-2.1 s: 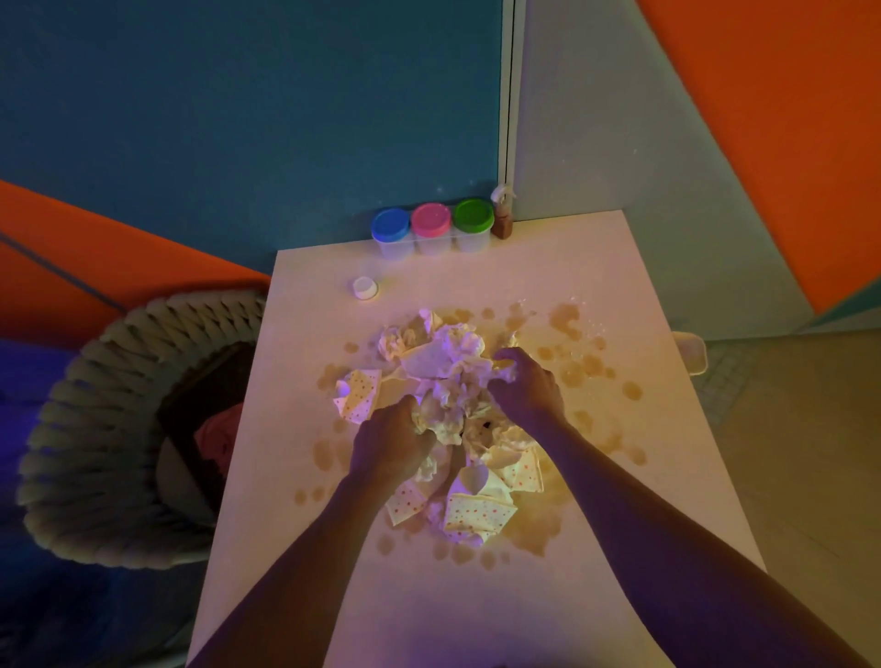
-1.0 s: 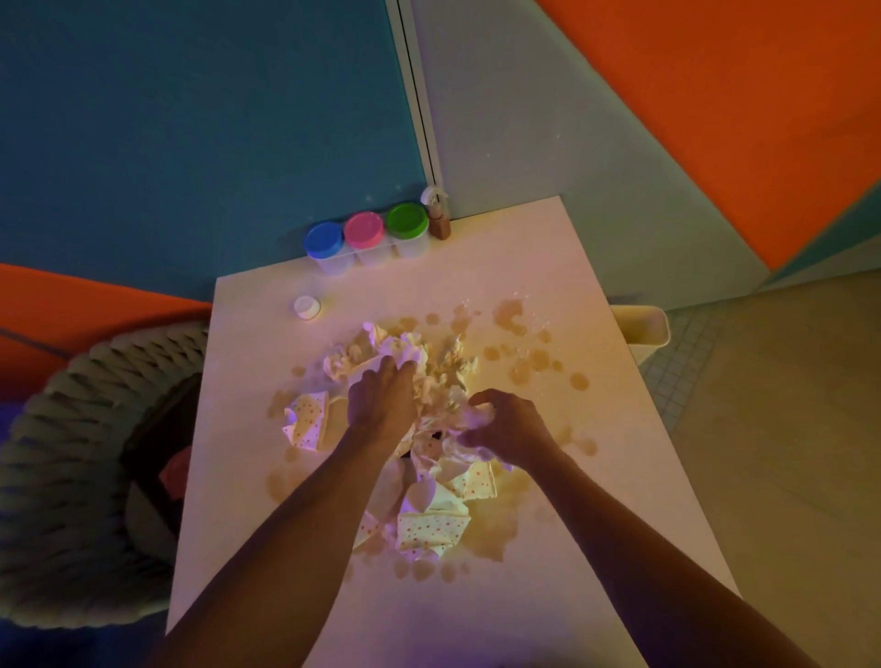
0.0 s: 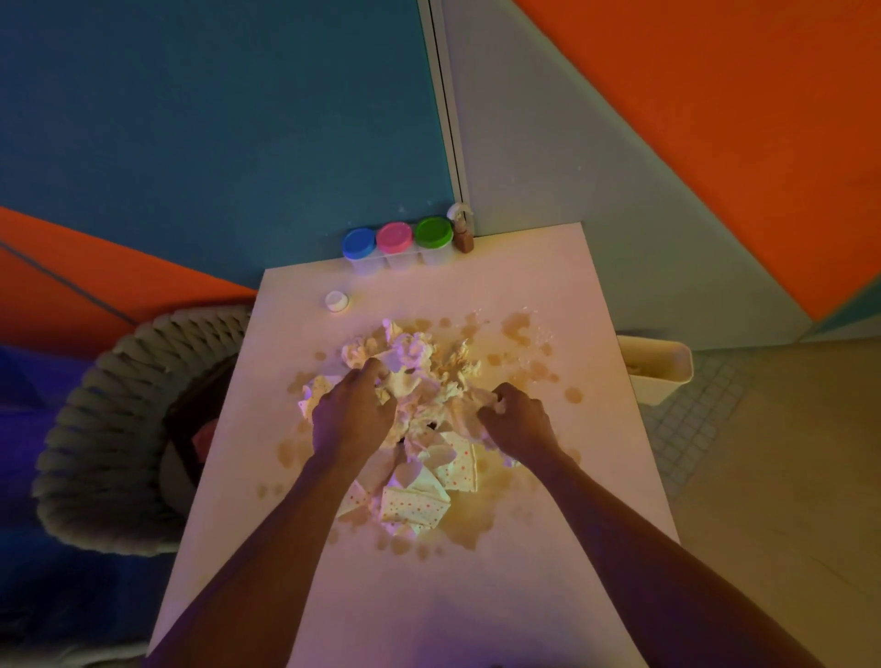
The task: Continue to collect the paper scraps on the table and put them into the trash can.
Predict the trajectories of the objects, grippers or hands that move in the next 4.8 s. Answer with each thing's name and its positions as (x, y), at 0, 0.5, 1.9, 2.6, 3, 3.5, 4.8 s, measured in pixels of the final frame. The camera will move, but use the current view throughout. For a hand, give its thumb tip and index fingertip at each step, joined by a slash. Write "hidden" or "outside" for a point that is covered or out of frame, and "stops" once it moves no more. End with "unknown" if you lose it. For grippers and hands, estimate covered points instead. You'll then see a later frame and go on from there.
wad of crumpled white tissue: (476, 410) (516, 420) (778, 447) (865, 336) (833, 275) (800, 223) (664, 333)
wad of crumpled white tissue: (391, 393) (426, 428) (671, 455) (762, 344) (757, 277) (741, 239) (645, 336)
left hand: (385, 396)/(384, 375) (434, 432)/(426, 413) (674, 433)/(644, 418) (769, 329)/(739, 324) (761, 274)/(744, 264) (745, 237)/(726, 237) (651, 337)/(641, 336)
right hand: (486, 412)/(487, 405) (529, 415)/(519, 432) (741, 458)/(746, 448) (833, 352)/(831, 344) (804, 298)/(805, 287) (775, 246)/(780, 233) (656, 335)/(657, 341)

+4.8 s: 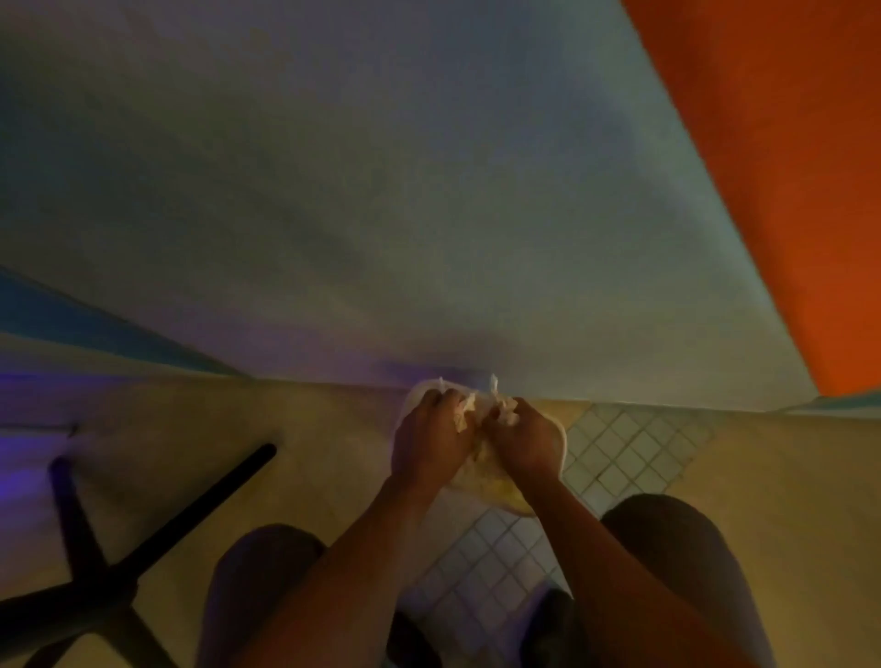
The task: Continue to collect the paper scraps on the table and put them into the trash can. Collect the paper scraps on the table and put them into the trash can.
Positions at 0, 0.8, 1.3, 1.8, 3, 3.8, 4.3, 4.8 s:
wad of crumpled white tissue: (502, 410) (497, 452) (464, 463) (464, 463) hidden hidden hidden hidden
wad of crumpled white tissue: (463, 410) (466, 437) (434, 444) (434, 444) hidden hidden hidden hidden
left hand: (475, 414)/(466, 400) (469, 446)/(467, 439) (453, 467)/(449, 410) unknown
right hand: (489, 409)/(492, 420) (500, 440)/(511, 428) (497, 455)/(489, 437) unknown

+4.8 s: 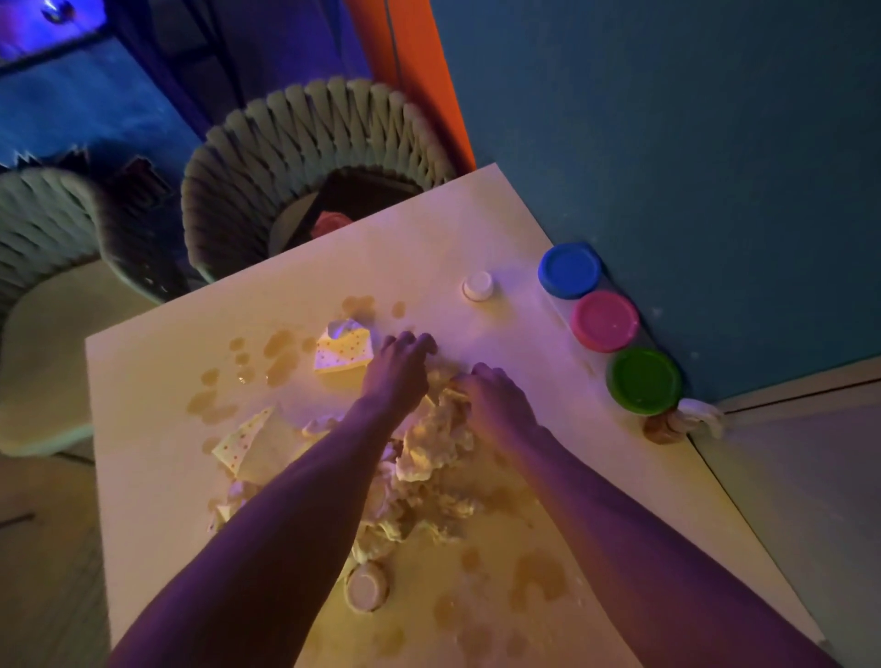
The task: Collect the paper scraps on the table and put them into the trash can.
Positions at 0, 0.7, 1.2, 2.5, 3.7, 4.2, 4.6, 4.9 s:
bunch of stained tissue scraps: (457, 399) (466, 423) (454, 441) (422, 463) (425, 471) (432, 468) (443, 474) (413, 474)
bunch of crumpled tissue scraps: (431, 376) (430, 423) (405, 434) (323, 443) (324, 449) (378, 445) (344, 439) (304, 474)
left hand: (414, 368)/(432, 350) (443, 452)/(418, 401) (403, 451)/(394, 419) (300, 460)/(301, 449) (302, 470)/(305, 448) (373, 467)/(358, 443) (332, 439)/(352, 426) (315, 475)/(300, 492)
right hand: (463, 402)/(452, 380) (467, 437)/(466, 420) (445, 458)/(453, 425) (407, 478)/(408, 454) (393, 468)/(425, 490) (413, 488)/(422, 470) (430, 473)/(431, 485) (373, 489)/(402, 481)

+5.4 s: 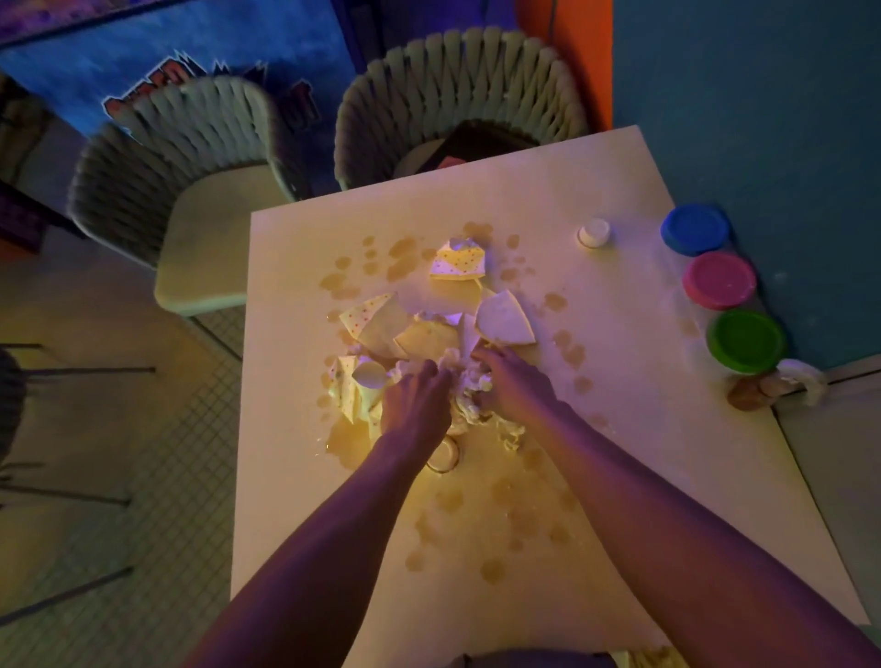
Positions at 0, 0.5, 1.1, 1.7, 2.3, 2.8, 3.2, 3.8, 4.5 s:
bunch of stained tissue scraps: (483, 386) (479, 381) (487, 395) (520, 421) (568, 445) (621, 479) (651, 514) (676, 636) outside
bunch of crumpled tissue scraps: (439, 379) (388, 370) (397, 375) (420, 369) (460, 403) (495, 470) (588, 504) (627, 576) outside
left hand: (439, 395)/(448, 378) (396, 365)/(395, 355) (402, 368)/(390, 349) (416, 352)/(413, 344) (462, 387)/(472, 390) (500, 484)/(504, 474) (599, 524)/(604, 484) (655, 603)/(667, 562) outside
right hand: (470, 397)/(471, 357) (475, 382)/(487, 366) (471, 354)/(496, 385) (507, 413)/(516, 403) (547, 416)/(558, 413) (596, 465)/(620, 461) (634, 492)/(672, 502) (657, 593)/(690, 615) outside

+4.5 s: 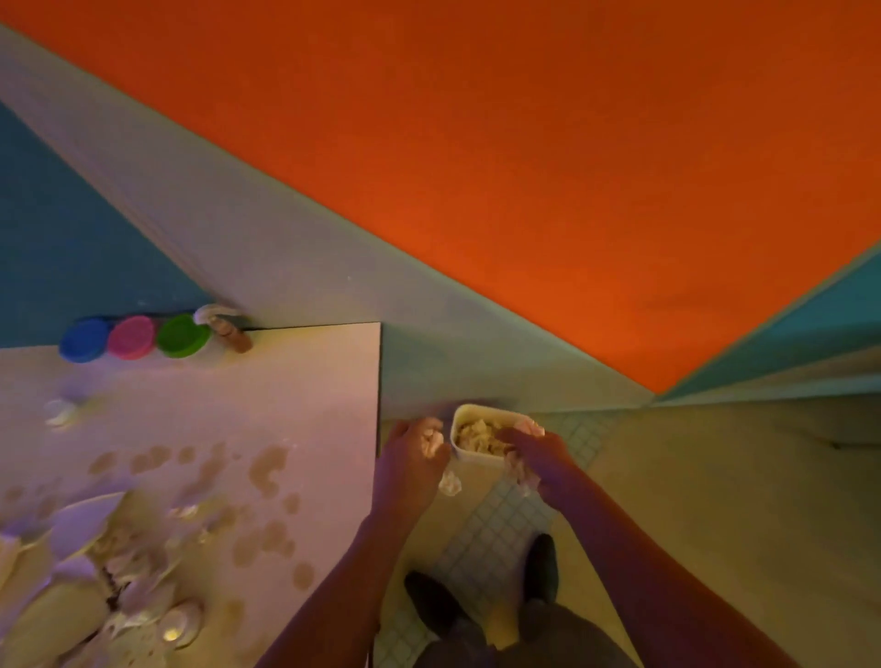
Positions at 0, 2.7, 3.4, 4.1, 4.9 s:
bunch of stained tissue scraps: (523, 450) (504, 435) (505, 417) hidden hidden
bunch of crumpled tissue scraps: (436, 450) (488, 429) (487, 415) hidden hidden
left hand: (447, 446)/(442, 426) (496, 433)/(486, 428) (495, 445)/(474, 417) (362, 534)/(329, 516) (163, 617)/(130, 609)
right hand: (499, 440)/(509, 452) (502, 427)/(507, 424) (516, 433)/(511, 412) (394, 480)/(371, 455) (212, 538)/(193, 530)

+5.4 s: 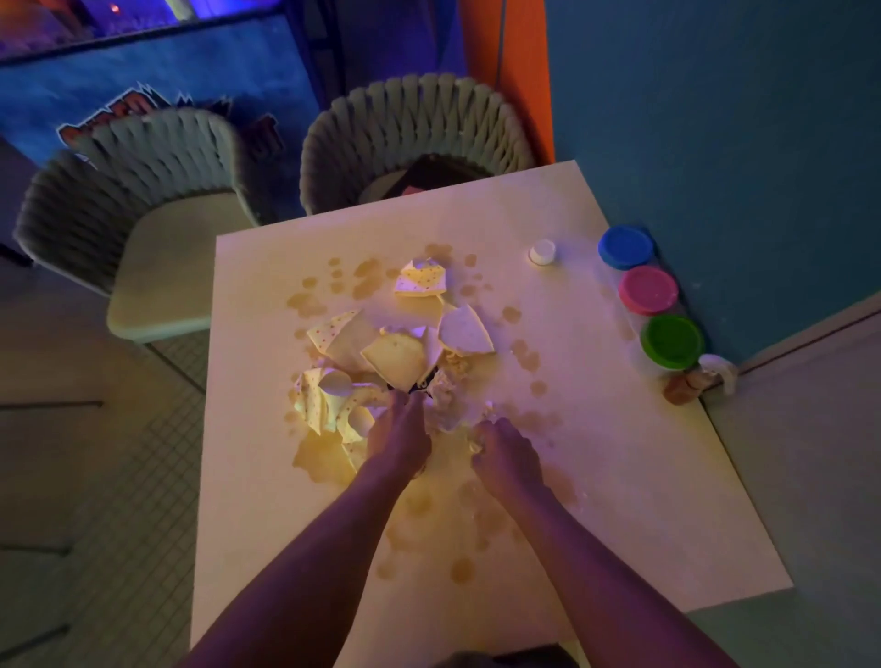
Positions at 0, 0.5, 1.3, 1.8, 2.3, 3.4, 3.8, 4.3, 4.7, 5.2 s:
small torn tissue scraps: (487, 417) (494, 419) (464, 373) (469, 376) (491, 376) (487, 386) (482, 381) (480, 385) (481, 390) (481, 410)
small crumpled tissue pieces: (427, 401) (415, 404) (432, 391) (435, 393) (437, 399) (392, 324) (391, 333) (389, 317) (427, 387) (417, 390)
left hand: (418, 437)/(423, 400) (425, 411)/(416, 396) (446, 401)/(434, 380) (444, 401)/(439, 390) (441, 408)/(439, 375) (400, 328)/(393, 318) (397, 328)/(384, 322) (400, 313)/(404, 309) (436, 389)/(419, 378) (420, 380)/(423, 383)
right hand: (482, 454)/(477, 435) (492, 425)/(484, 429) (453, 368)/(456, 354) (465, 369)/(461, 366) (490, 376)/(483, 372) (491, 396)/(496, 382) (485, 381)/(482, 370) (467, 387)/(481, 372) (478, 386)/(481, 385) (482, 415)/(471, 420)

